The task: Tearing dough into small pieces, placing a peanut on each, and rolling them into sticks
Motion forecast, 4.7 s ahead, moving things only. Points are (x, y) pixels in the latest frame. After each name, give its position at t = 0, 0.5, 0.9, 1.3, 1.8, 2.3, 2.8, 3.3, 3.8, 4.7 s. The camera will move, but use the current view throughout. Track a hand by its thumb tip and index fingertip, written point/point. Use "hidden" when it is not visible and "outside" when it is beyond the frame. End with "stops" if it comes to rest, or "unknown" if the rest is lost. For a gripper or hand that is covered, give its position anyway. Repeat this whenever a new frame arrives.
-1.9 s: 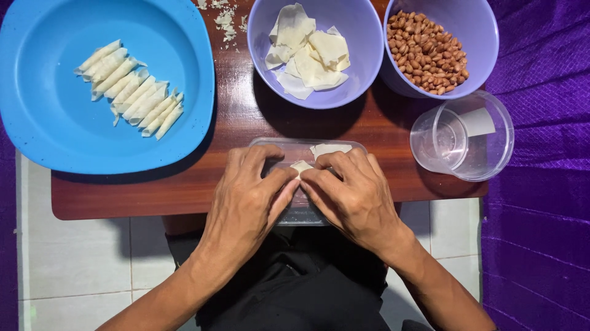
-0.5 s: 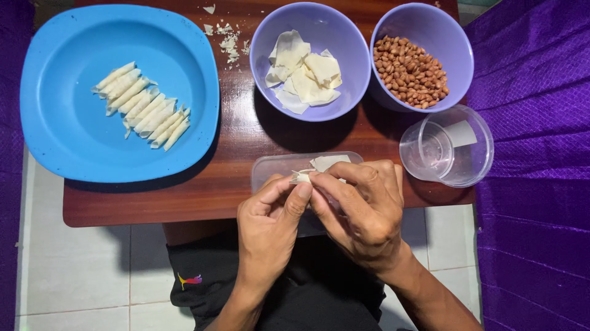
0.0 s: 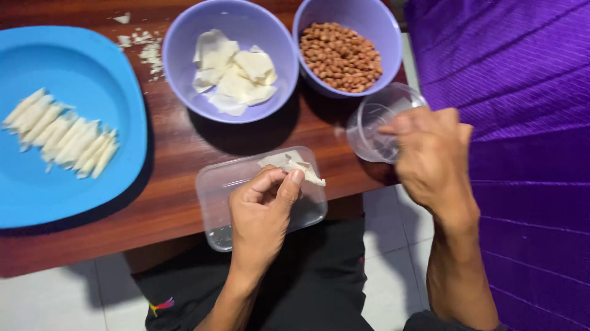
pale dough wrapper roll: (305, 172) (327, 171) (322, 176) (309, 174) (293, 180) (266, 198) (223, 200) (173, 193) (6, 127) (1, 76)
left hand: (300, 177)/(308, 182) (324, 176)/(329, 185) (317, 181)/(323, 192) (313, 184)/(317, 185) (298, 189)/(297, 185) (278, 219)/(262, 202) (227, 223)/(216, 203) (155, 225)/(143, 193) outside outside
right hand: (402, 143)/(380, 133) (381, 207)/(341, 169) (367, 198)/(339, 176) (329, 190)/(318, 169) (305, 202)/(297, 180) (278, 214)/(267, 206) (232, 212)/(226, 211) (166, 203)/(162, 198) (5, 137)/(11, 133) outside

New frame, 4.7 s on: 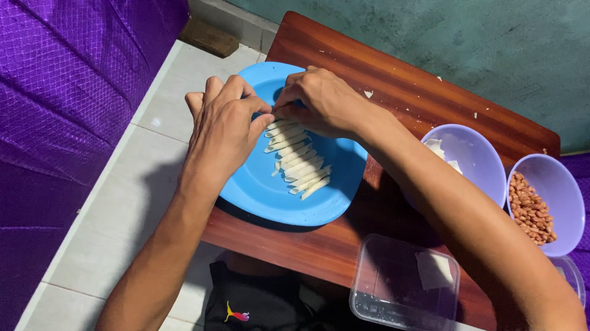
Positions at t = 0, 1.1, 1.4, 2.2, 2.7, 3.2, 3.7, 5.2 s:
pale dough wrapper piece: (434, 270) (434, 270) (434, 270) (416, 275) (416, 278) (419, 282) (421, 283) (420, 287)
left hand: (266, 116)/(266, 113) (282, 124)/(279, 120) (384, 247)/(391, 234) (405, 278)/(430, 261) (408, 270)/(431, 262) (407, 271)/(429, 268) (425, 279)/(438, 271) (418, 306)/(413, 282)
right hand: (283, 111)/(285, 114) (330, 123)/(326, 120) (439, 248)/(433, 244) (420, 321)/(422, 300) (433, 314)/(431, 301) (445, 303)/(451, 308) (449, 302)/(450, 290) outside/(455, 321)

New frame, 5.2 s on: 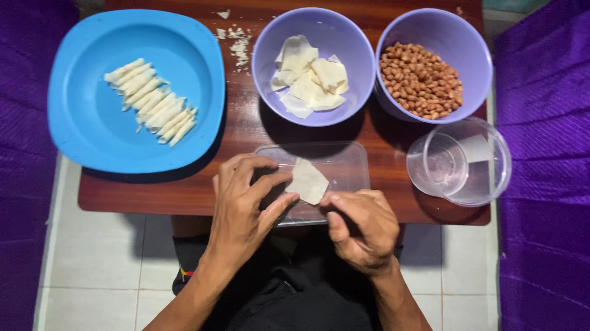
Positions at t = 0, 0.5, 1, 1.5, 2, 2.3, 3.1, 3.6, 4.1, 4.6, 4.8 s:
left hand: (298, 199)/(290, 178) (294, 190)/(291, 169) (309, 171)/(309, 151) (400, 61)/(404, 58) (389, 57)/(416, 47) (389, 55)/(421, 44) (384, 56)/(423, 33) (389, 59)/(423, 36) (395, 59)/(426, 38) stops
right hand: (325, 214)/(327, 202) (322, 199)/(325, 183) (380, 181)/(379, 161) (386, 106)/(396, 63) (436, 56)/(431, 37) (471, 52)/(450, 36) (440, 74)/(436, 68) (457, 64)/(449, 57) (451, 60)/(438, 47) (467, 47)/(449, 36) (468, 44)/(447, 37)

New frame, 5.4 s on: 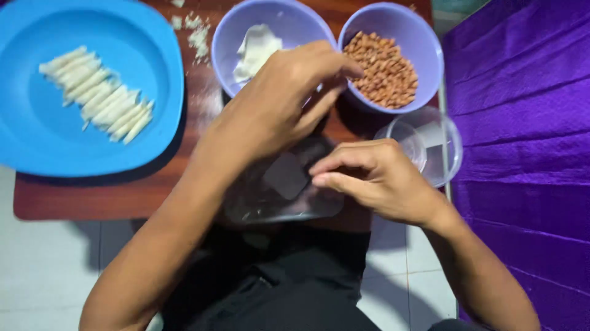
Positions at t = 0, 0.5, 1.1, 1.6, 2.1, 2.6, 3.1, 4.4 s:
left hand: (332, 95)/(355, 68) (286, 208)/(282, 194) (283, 198)/(277, 190) (284, 197)/(282, 186) (283, 197)/(283, 186) (284, 196)/(282, 188) (283, 195)/(280, 183) (282, 190)/(280, 183)
right hand: (323, 181)/(315, 177) (297, 203)/(290, 190) (300, 198)/(288, 185) (301, 199)/(290, 187) (296, 197)/(292, 185) (296, 205)/(292, 193) (293, 195)/(290, 185) (291, 191)/(290, 181)

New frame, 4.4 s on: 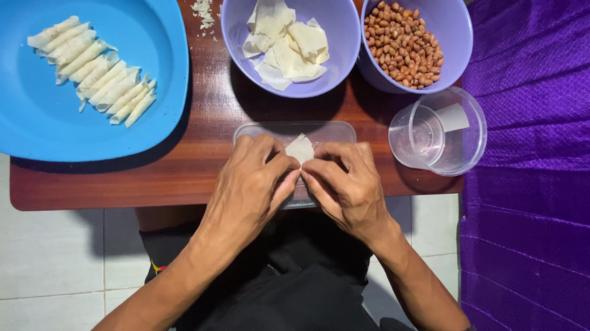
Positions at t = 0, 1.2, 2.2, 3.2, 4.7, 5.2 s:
pale dough wrapper piece: (300, 151) (302, 149) (303, 158) (295, 179) (299, 164) (296, 164)
left hand: (296, 173)/(294, 166) (296, 170)/(296, 156) (295, 168)/(297, 154) (284, 166)/(292, 160) (294, 176)/(295, 166) (295, 175)/(293, 163)
right hand: (305, 175)/(304, 165) (306, 169)/(305, 158) (305, 166)/(306, 160) (300, 183)/(306, 180) (300, 171)/(301, 167) (299, 170)/(300, 166)

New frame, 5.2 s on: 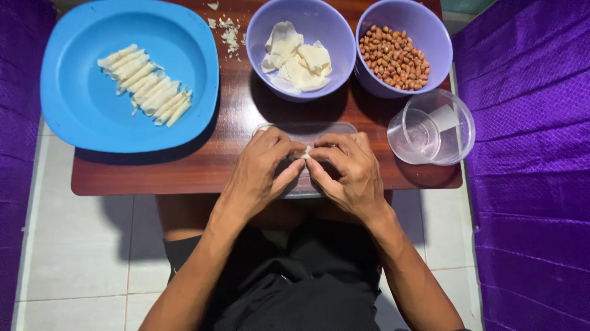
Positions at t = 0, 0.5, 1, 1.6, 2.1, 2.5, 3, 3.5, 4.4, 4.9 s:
pale dough wrapper piece: (305, 154) (304, 150) (316, 146) (313, 158) (333, 152) (339, 153) (339, 157) (324, 160) (259, 168) (210, 160)
left hand: (305, 162)/(303, 152) (301, 157)/(301, 144) (310, 168)/(317, 162) (324, 170)/(331, 162) (336, 156)/(341, 165) (341, 161)/(345, 166) (338, 164)/(345, 168) (325, 169)/(331, 166) (260, 184)/(249, 174) (157, 195)/(169, 179)
right hand: (308, 159)/(309, 155) (309, 156)/(309, 151) (322, 153)/(326, 148) (319, 164)/(324, 161) (431, 119)/(416, 128) (425, 158)/(388, 139) (373, 196)/(359, 163) (348, 167)/(337, 154) (278, 183)/(269, 177) (222, 168)/(217, 171)

